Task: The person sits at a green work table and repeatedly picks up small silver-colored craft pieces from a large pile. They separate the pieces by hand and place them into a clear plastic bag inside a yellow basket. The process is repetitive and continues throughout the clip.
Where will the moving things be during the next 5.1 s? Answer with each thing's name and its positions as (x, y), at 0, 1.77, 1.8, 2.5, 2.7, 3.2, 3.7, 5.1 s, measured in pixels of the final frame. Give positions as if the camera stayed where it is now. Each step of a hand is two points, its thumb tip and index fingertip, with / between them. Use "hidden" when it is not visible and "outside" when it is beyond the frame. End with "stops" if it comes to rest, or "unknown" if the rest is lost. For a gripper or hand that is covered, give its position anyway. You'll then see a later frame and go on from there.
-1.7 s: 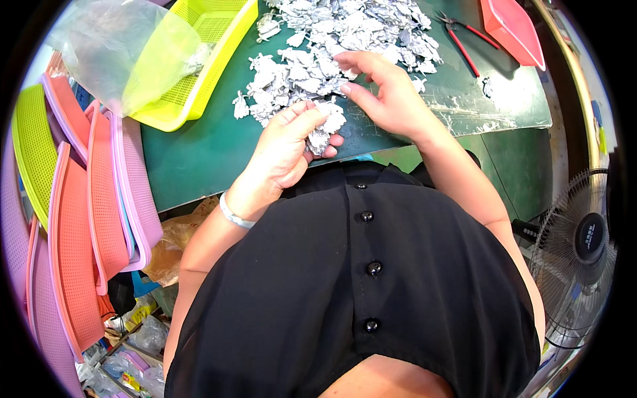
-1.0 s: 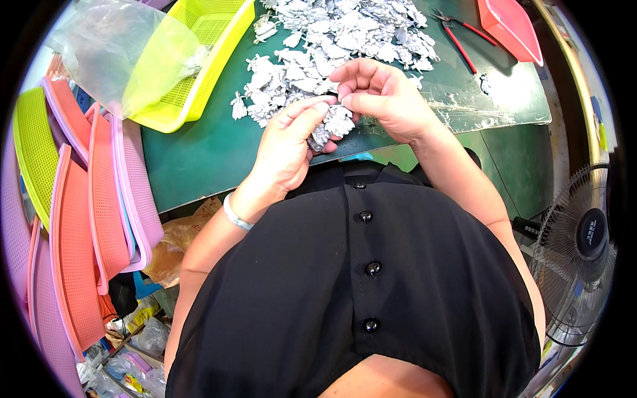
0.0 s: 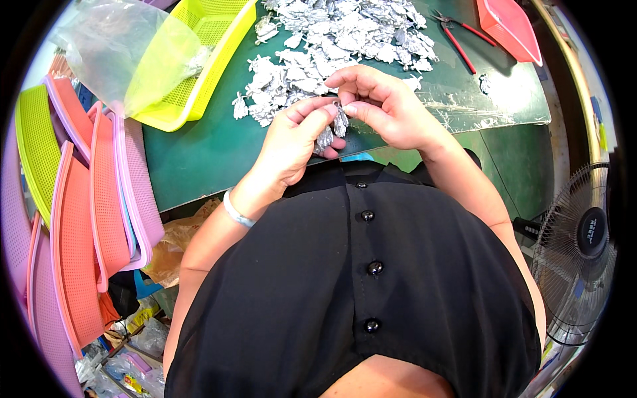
handful of silver turtle charms: (328, 129) (313, 129) (311, 130) (313, 137) (318, 133) (318, 124) stops
silver turtle charm: hidden (338, 88) (338, 88) (347, 90) (339, 102) hidden hidden hidden
silver turtle charm: hidden hidden hidden hidden hidden (352, 96) (351, 97) (326, 110)
left hand: (332, 112)/(337, 105) (304, 105)/(321, 106) (302, 105)/(319, 105) (320, 102)/(326, 107) (323, 97)/(328, 102) (318, 101)/(322, 103) (320, 104)/(323, 104) (318, 102)/(315, 103)
right hand: (350, 109)/(329, 88) (351, 95)/(338, 66) (352, 95)/(338, 66) (353, 104)/(349, 70) (347, 116)/(343, 79) (356, 107)/(351, 73) (354, 109)/(353, 73) (339, 80)/(324, 55)

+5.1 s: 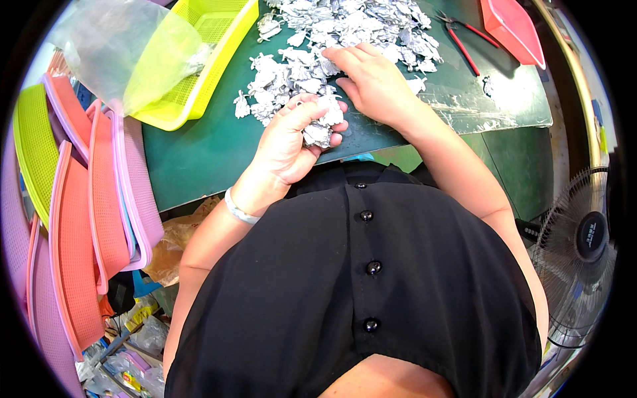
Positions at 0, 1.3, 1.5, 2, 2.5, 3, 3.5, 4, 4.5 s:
handful of silver turtle charms: (321, 124) (309, 117) (307, 117) (308, 120) (311, 125) (116, 70) hidden hidden (170, 72)
clear plastic bag: (129, 52) (129, 52) (129, 52) (129, 52) (129, 52) (129, 52) (135, 41) (136, 40) (151, 52)
silver turtle charm: hidden (328, 99) (328, 104) (327, 108) (328, 112) hidden hidden hidden hidden
left hand: (323, 102)/(320, 103) (312, 92)/(310, 75) (310, 90)/(310, 73) (309, 92)/(315, 75) (315, 98)/(316, 80) (111, 57)/(120, 21) unknown
right hand: (344, 79)/(329, 54) (345, 107)/(338, 92) (345, 109)/(335, 96) (345, 114)/(335, 101) (346, 118)/(336, 104) (330, 58)/(323, 47) (115, 13)/(73, 29) (140, 9)/(133, 1) outside

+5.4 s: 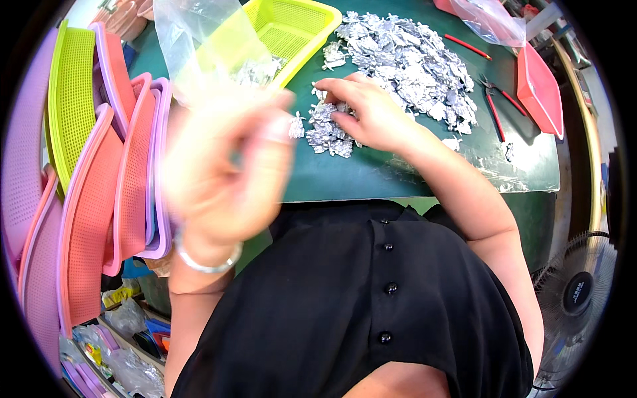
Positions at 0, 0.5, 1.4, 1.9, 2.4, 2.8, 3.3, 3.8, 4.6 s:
silver turtle charm: hidden (332, 108) (347, 123) (343, 128) stops
left hand: (264, 115)/(272, 92) (318, 117)/(324, 101) (331, 110)/(345, 104) (330, 111)/(346, 111) (328, 114)/(346, 115) (326, 117)/(345, 114) (335, 135)/(340, 123) (339, 136)/(342, 125) (340, 137)/(342, 127)
right hand: (338, 115)/(322, 86) (346, 104)/(341, 84) (361, 121)/(355, 117) (356, 131)/(347, 122) (352, 134)/(343, 124) (352, 138)/(346, 119) (357, 133)/(351, 117) (355, 136)/(347, 127) (356, 139)/(349, 132)

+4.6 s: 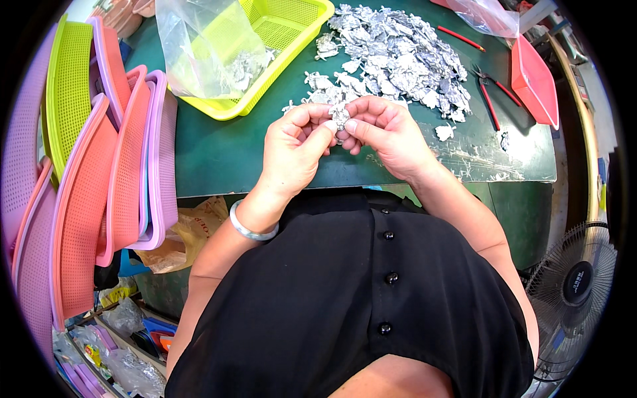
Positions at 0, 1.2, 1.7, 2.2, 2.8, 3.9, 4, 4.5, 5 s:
silver turtle charm: (339, 116) (349, 129) (350, 130) (345, 120) (345, 123) (407, 124) (437, 125) (508, 155) (514, 160)
left hand: (333, 122)/(336, 113) (336, 132)/(337, 114) (336, 133)/(339, 116) (337, 127)/(339, 125) (338, 132)/(338, 130) (351, 143)/(349, 143) (347, 143)/(344, 145) (334, 149)/(334, 149) unknown
right hand: (349, 124)/(343, 118) (363, 122)/(357, 115) (365, 124)/(358, 116) (353, 129)/(347, 127) (355, 126)/(344, 128) (415, 123)/(408, 112) (446, 127)/(439, 117) (515, 160)/(513, 150) (520, 165)/(518, 156)

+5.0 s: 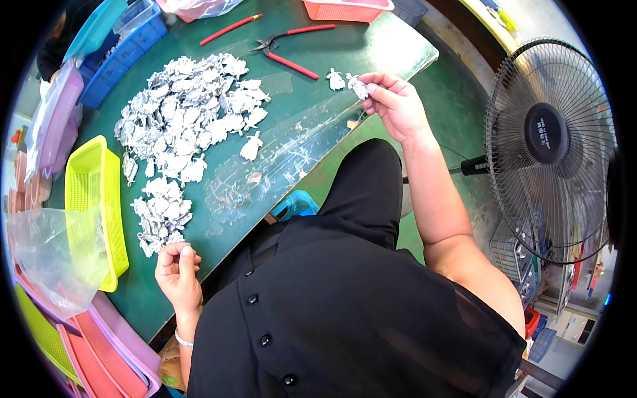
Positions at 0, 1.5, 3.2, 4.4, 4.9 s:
silver turtle charm: (358, 88) (378, 77) stops
silver turtle charm: (251, 147) (236, 185) (219, 203) (214, 222) hidden
right hand: (369, 86)/(360, 80) (244, 169)/(226, 162) (218, 177)/(195, 174) (216, 170)/(199, 156) (196, 204)/(173, 194)

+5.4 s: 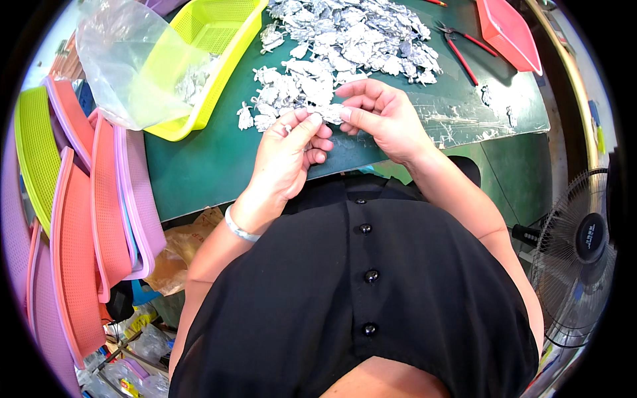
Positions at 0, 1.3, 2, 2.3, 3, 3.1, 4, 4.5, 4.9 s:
silver turtle charm: (330, 113) (309, 127) hidden hidden hidden hidden hidden hidden hidden
silver turtle charm: hidden (330, 100) (318, 119) (315, 121) hidden hidden hidden hidden hidden
small bunch of silver turtle charms: hidden (297, 139) (301, 141) (298, 142) (289, 146) (287, 152) (283, 148) (286, 142) (297, 142)
silver turtle charm: hidden hidden hidden hidden (320, 111) (322, 110) (301, 125) hidden hidden
left hand: (314, 115)/(317, 117) (301, 110)/(306, 108) (306, 113)/(307, 119) (302, 116)/(303, 123) (287, 133)/(292, 121) (290, 130)/(294, 120) (288, 119)/(292, 121) (282, 122)/(289, 115) (302, 117)/(304, 111)
right hand: (345, 111)/(337, 94) (343, 101)/(335, 92) (340, 107)/(330, 95) (339, 110)/(329, 95) (331, 120)/(326, 98) (332, 118)/(327, 97) (322, 134)/(313, 102) (331, 117)/(324, 91) (333, 111)/(325, 91)

